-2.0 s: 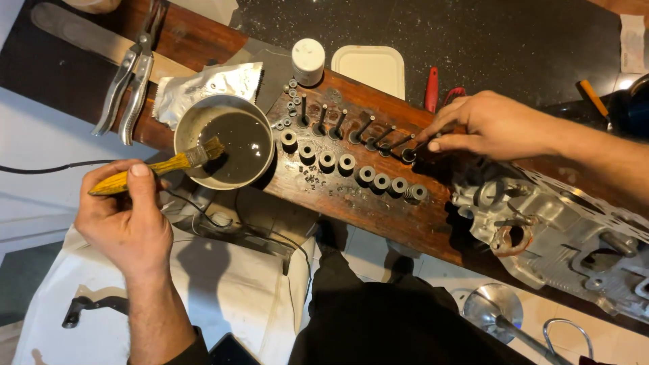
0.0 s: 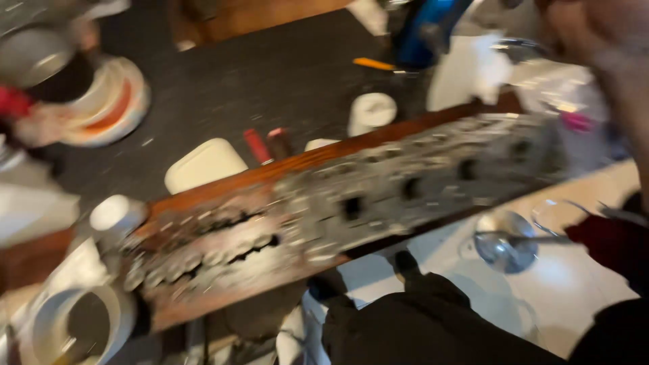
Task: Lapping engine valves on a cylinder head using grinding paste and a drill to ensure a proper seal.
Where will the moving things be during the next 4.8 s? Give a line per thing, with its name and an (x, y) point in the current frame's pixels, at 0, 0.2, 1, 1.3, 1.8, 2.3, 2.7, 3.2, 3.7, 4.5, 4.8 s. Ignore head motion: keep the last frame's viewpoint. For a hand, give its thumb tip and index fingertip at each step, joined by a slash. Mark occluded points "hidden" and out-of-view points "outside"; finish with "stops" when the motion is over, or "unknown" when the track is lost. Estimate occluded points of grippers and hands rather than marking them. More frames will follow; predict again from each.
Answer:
left hand: (245, 353)/(234, 346) (359, 305)/(353, 293) (573, 158)/(582, 138) (574, 158)/(577, 152) (567, 161)/(572, 150) outside outside outside outside outside outside

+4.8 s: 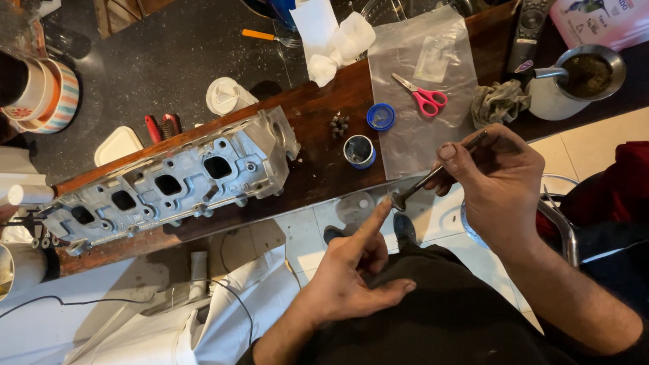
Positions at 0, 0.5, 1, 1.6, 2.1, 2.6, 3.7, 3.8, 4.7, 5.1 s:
engine valve: (426, 179) (427, 179) (428, 180) (424, 181) (422, 179) (422, 178) (514, 190) (511, 192) (487, 190) (484, 180)
blue jar lid: (380, 117) (380, 117) (380, 117) (380, 117) (380, 117) (380, 117) hidden hidden (357, 142) hidden
left hand: (405, 286)/(393, 198) (402, 270)/(392, 201) (375, 241)/(395, 204) (386, 244)/(403, 215) (380, 245)/(404, 215) (375, 237)/(402, 208) (377, 104)/(376, 90) (380, 104)/(383, 81) (365, 160)/(334, 114) (418, 140)/(393, 80)
right hand: (444, 155)/(460, 159) (441, 147)/(460, 160) (439, 145)/(464, 156) (437, 143)/(460, 160) (434, 145)/(458, 154) (438, 142)/(460, 161) (543, 155)/(558, 174) (540, 155)/(557, 174) (509, 156)/(520, 170) (505, 148)/(517, 158)

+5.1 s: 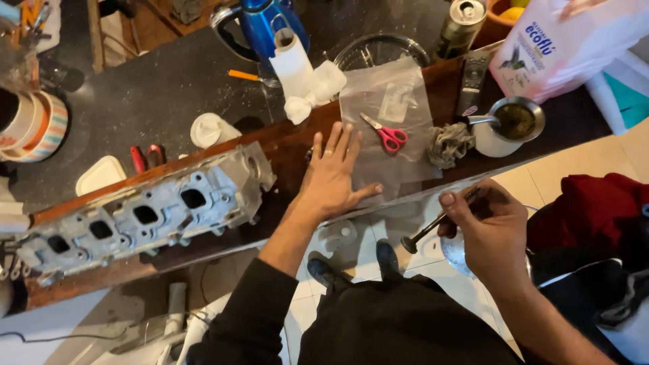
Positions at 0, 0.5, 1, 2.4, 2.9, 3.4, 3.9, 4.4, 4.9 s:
engine valve: (431, 226) (439, 212) (471, 217) (473, 199) (308, 249) (148, 298) outside (1, 344) (23, 335)
left hand: (380, 185)/(358, 132) (376, 189)/(361, 141) (366, 181)/(351, 135) (319, 289)/(310, 228) outside outside outside outside outside
right hand: (447, 198)/(457, 207) (455, 187)/(467, 192) (494, 188)/(504, 196) (517, 149)/(517, 146) unknown

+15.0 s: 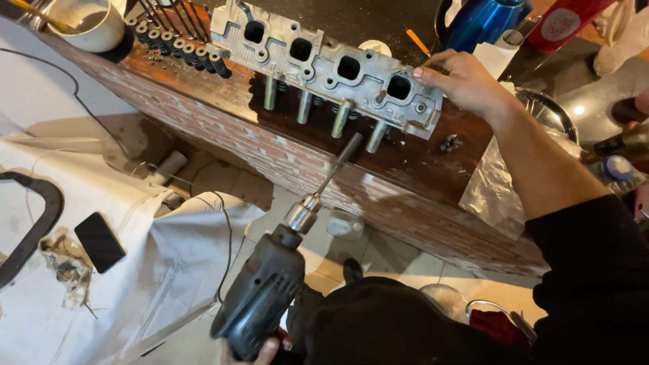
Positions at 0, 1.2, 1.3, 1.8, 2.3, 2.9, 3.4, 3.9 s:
electric drill: (264, 289) (293, 275) (293, 275) (301, 278) (328, 277) (336, 274) stops
left hand: (275, 340)/(248, 310) (301, 320)/(273, 295) (301, 320)/(274, 294) (315, 327)/(286, 304) (337, 315)/(300, 290) (351, 316)/(303, 286) stops

